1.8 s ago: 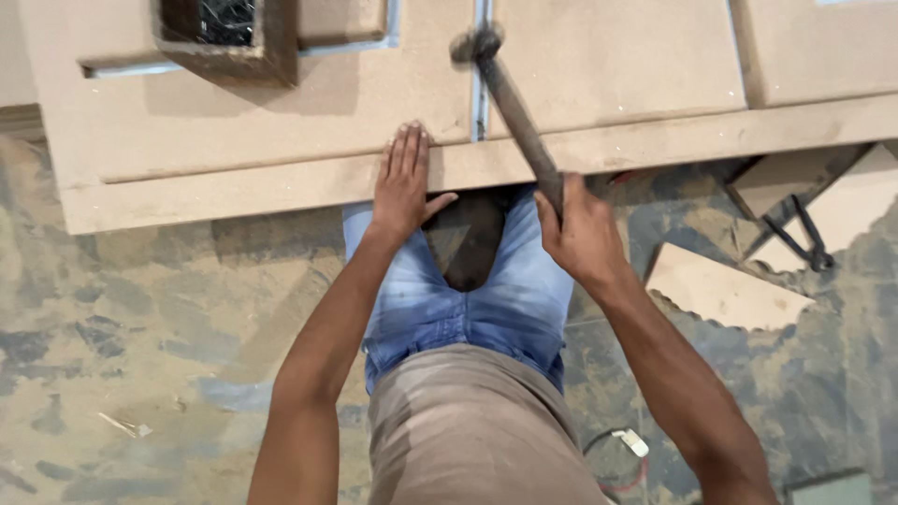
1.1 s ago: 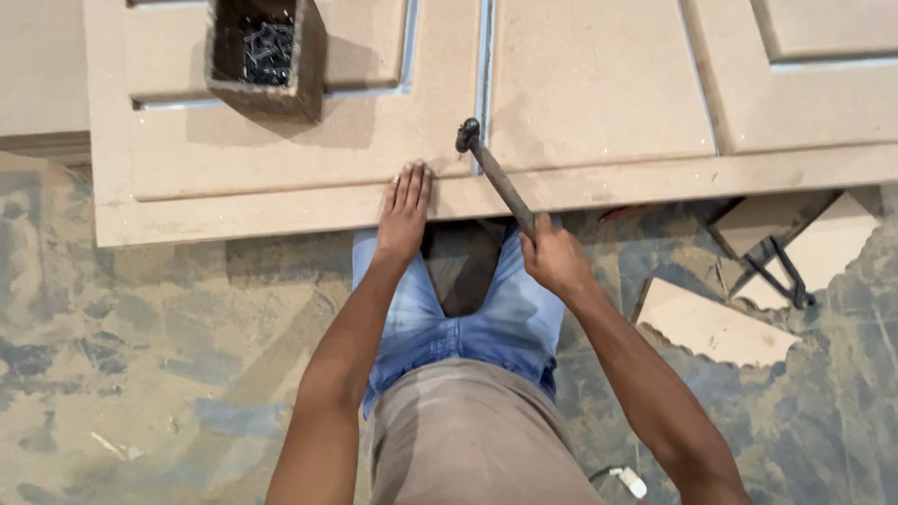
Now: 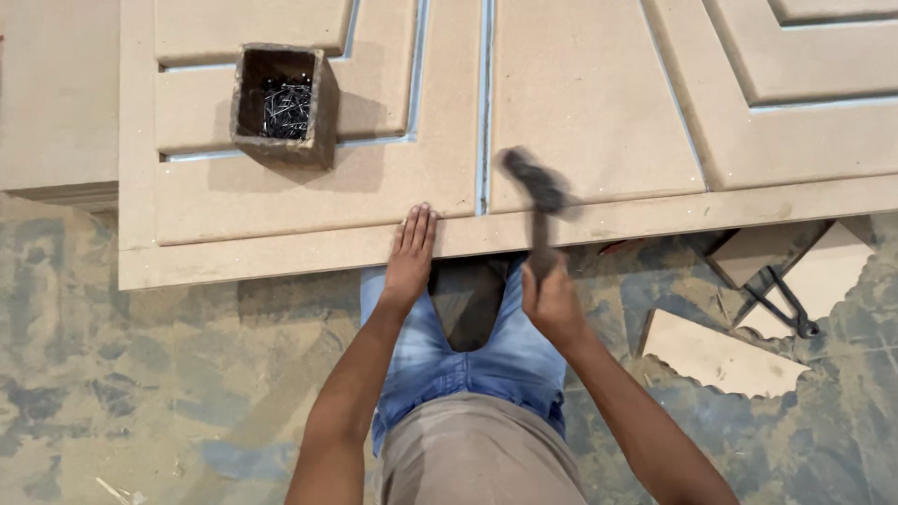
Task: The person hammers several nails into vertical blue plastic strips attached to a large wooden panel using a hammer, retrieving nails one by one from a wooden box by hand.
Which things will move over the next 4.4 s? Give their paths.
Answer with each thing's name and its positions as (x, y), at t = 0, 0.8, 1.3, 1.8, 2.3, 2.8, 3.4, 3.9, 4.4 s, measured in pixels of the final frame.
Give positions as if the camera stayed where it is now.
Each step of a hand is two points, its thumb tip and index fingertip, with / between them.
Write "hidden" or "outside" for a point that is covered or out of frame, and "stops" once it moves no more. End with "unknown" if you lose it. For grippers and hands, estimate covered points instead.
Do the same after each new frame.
ball-peen hammer with wooden handle: (540, 217) (556, 239) (501, 227) (510, 200) (537, 219) (541, 205) (494, 188) (472, 178) (469, 171)
left hand: (422, 248)/(431, 213) (422, 245)/(426, 210) (422, 245)/(425, 211) (420, 243)/(424, 209) (418, 243)/(423, 209) (417, 240)/(422, 206) (417, 224)/(414, 180) (297, 128)/(292, 116) (298, 103)/(287, 99)
right hand: (522, 270)/(539, 253) (530, 272)/(541, 263) (522, 276)/(536, 266) (527, 269)/(543, 259) (532, 284)/(549, 271) (533, 278)/(550, 262) (497, 231)/(504, 235) (468, 214)/(470, 221) (465, 209)/(462, 213)

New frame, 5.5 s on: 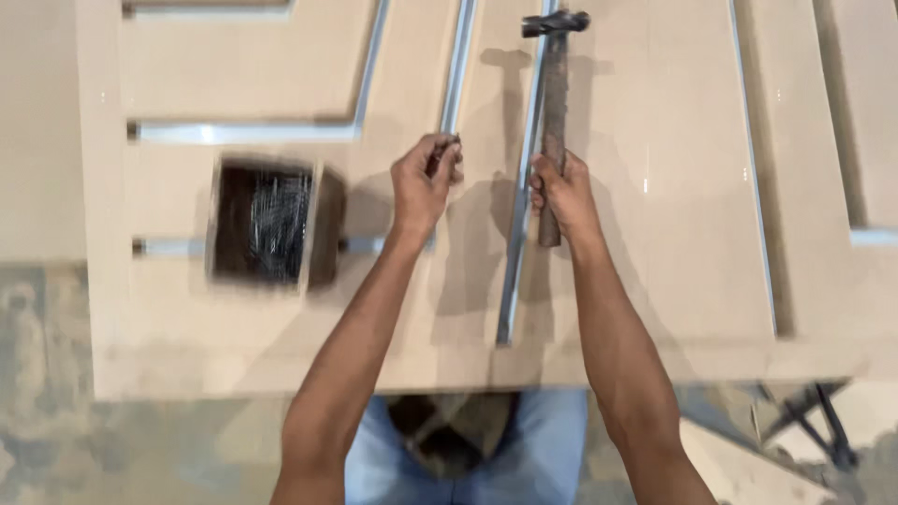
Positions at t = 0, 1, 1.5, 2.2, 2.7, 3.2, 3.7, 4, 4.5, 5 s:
ball-peen hammer with wooden handle: (554, 112) (550, 30) outside outside outside outside outside outside outside outside
small steel nail: (452, 139) outside outside outside outside outside outside outside outside hidden
left hand: (453, 143)/(454, 137) outside outside outside outside outside (436, 90)/(425, 38) (434, 91)/(425, 38) (434, 90)/(424, 38) (432, 79)/(421, 29)
right hand: (535, 150)/(534, 159) (534, 77)/(537, 81) outside outside (527, 9)/(541, 5) (543, 7)/(550, 6) outside outside outside outside

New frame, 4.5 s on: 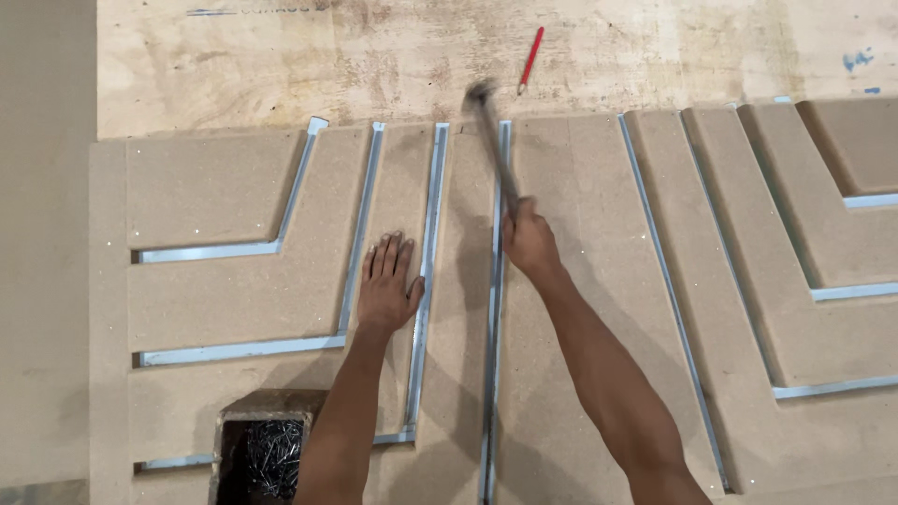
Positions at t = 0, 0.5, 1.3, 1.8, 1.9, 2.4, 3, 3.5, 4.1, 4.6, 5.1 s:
ball-peen hammer with wooden handle: (498, 154) (486, 164) (492, 166) (513, 134) (568, 147) (491, 193) (521, 132) (510, 160) (494, 183) (490, 160) (505, 158)
right hand: (510, 206)/(523, 196) (496, 205)/(508, 202) (505, 215)/(518, 204) (516, 218)/(530, 207) (517, 217)/(535, 202) (507, 236)/(521, 223) (511, 219)/(527, 207) (507, 228)/(522, 220) (509, 234)/(522, 225) (505, 224)/(520, 218) (509, 225)/(522, 219)

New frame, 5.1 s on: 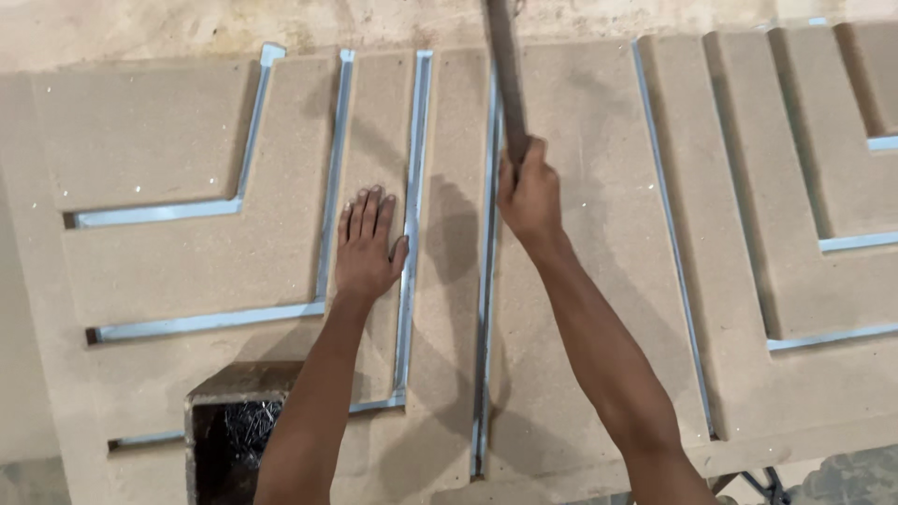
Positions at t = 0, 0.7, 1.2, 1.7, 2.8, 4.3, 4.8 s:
ball-peen hammer with wooden handle: (507, 73) (476, 214) (459, 308) (458, 307) (537, 281) (531, 294) (486, 315)
left hand: (404, 239)/(390, 196) (397, 229)/(378, 192) (327, 319)/(323, 305) (248, 321)/(242, 314) (446, 270)/(443, 264) stops
right hand: (508, 160)/(523, 152) (469, 256)/(472, 268) (455, 341)/(452, 349) (454, 347)/(451, 351) (526, 320)/(524, 333) (524, 363)/(541, 349) (516, 367)/(533, 358)

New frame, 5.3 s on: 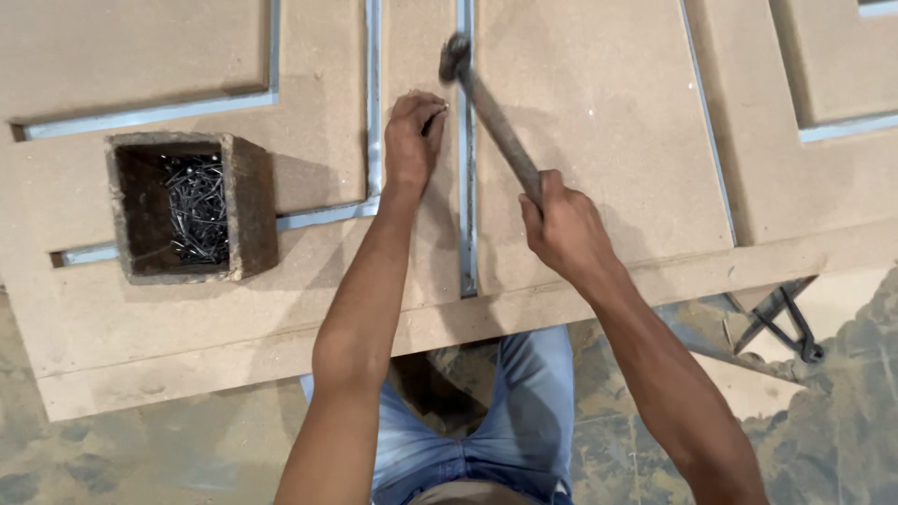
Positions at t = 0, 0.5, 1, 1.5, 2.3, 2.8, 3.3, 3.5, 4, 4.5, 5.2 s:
ball-peen hammer with wooden handle: (498, 129) (527, 103) (605, 45) (584, 56) (481, 128) (582, 32) (520, 98) (566, 60) (586, 68) (548, 100) (528, 115)
small steel nail: (445, 108) (442, 113) (447, 85) (447, 85) hidden hidden hidden hidden hidden hidden hidden
left hand: (443, 113)/(442, 105) (442, 119)/(442, 111) (421, 180)/(425, 146) (424, 192)/(426, 154) (425, 190)/(429, 152) (424, 192)/(427, 151) (425, 194)/(428, 153) (424, 194)/(429, 152) (427, 198)/(428, 153) (363, 154)/(358, 127) (211, 158)/(202, 148)
right hand: (528, 199)/(542, 192) (537, 204)/(557, 193) (562, 158)/(580, 147) (532, 159)/(556, 141) (517, 174)/(532, 157) (553, 164)/(573, 152) (531, 182)/(542, 161) (550, 180)/(574, 164) (549, 185)/(572, 166) (529, 169)/(532, 174) (513, 167)/(516, 177)

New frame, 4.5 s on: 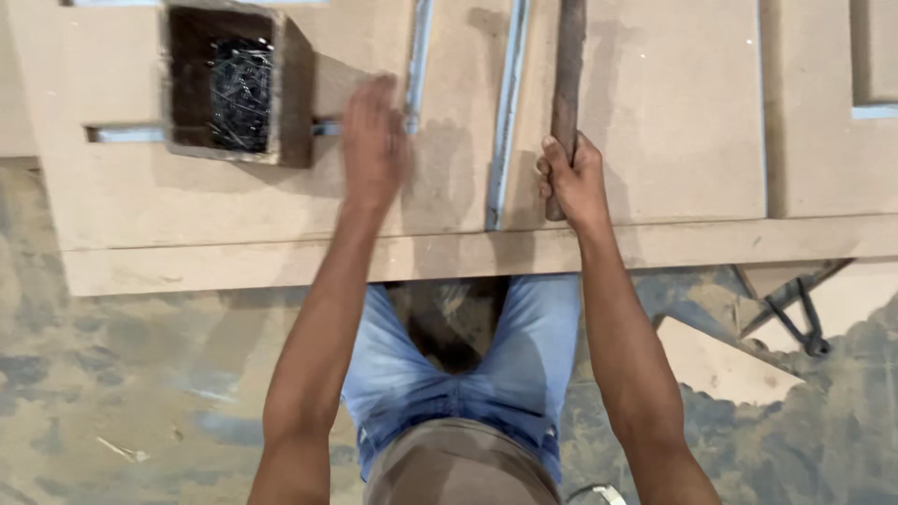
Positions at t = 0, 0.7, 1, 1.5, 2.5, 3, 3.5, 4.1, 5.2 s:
ball-peen hammer with wooden handle: (568, 81) (547, 96) (547, 96) (555, 84) (566, 89) (565, 91) (564, 95) (571, 85) (505, 119)
small steel nail: hidden hidden hidden hidden (411, 63) (422, 85) (431, 88) (449, 98) (448, 98)
left hand: (383, 118)/(381, 91) (232, 110)/(224, 99) (235, 115)/(229, 109) (250, 118)/(242, 107) (406, 85)/(408, 75) (408, 95)/(414, 108) (429, 101)/(430, 89) (448, 107)/(445, 99) (443, 100)/(440, 92)
right hand: (543, 148)/(545, 154) (527, 146)/(529, 157) (529, 145)/(528, 154) (539, 134)/(540, 143) (547, 143)/(550, 153) (547, 144)/(549, 155) (547, 145)/(550, 156) (561, 130)/(555, 119) (531, 187)/(549, 178)

